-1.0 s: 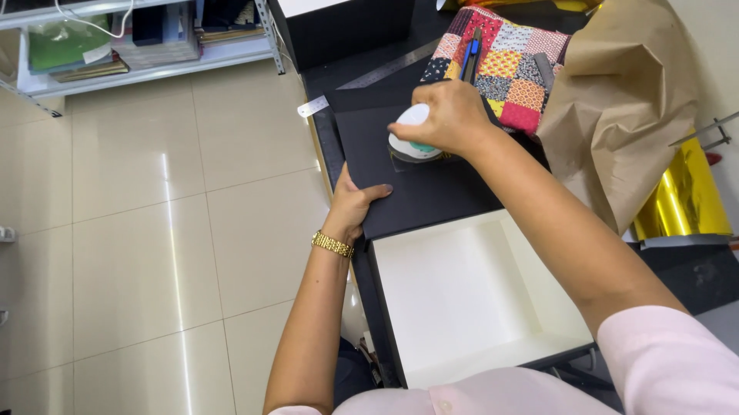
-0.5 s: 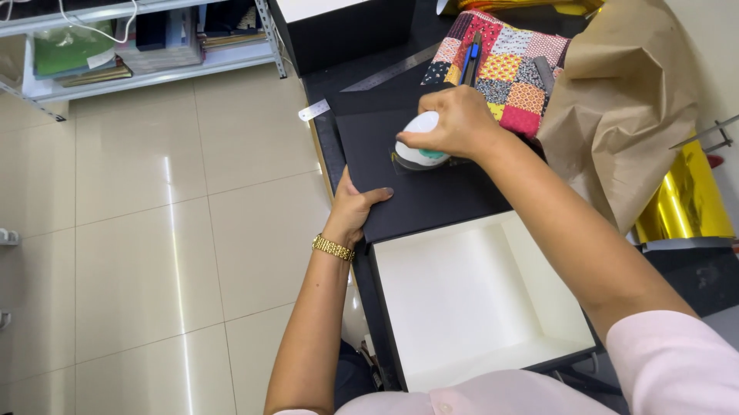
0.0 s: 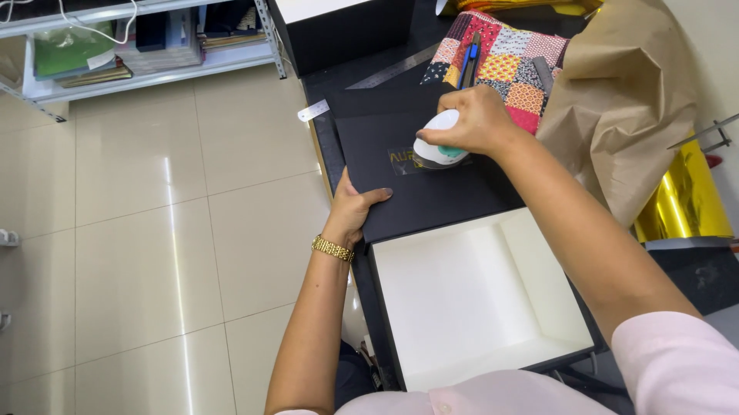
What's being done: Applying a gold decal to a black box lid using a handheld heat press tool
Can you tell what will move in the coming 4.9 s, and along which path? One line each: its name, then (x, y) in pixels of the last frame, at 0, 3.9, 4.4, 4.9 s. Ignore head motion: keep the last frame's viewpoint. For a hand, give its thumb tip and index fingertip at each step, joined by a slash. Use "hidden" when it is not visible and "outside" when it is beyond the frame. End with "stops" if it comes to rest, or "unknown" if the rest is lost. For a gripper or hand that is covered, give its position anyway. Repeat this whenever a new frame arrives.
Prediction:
white handheld mini heat press: (442, 139) (450, 124) (429, 135) (421, 132)
right hand: (421, 129)/(445, 122) (430, 123)/(457, 110) (412, 130)/(441, 118) (401, 128)/(430, 117)

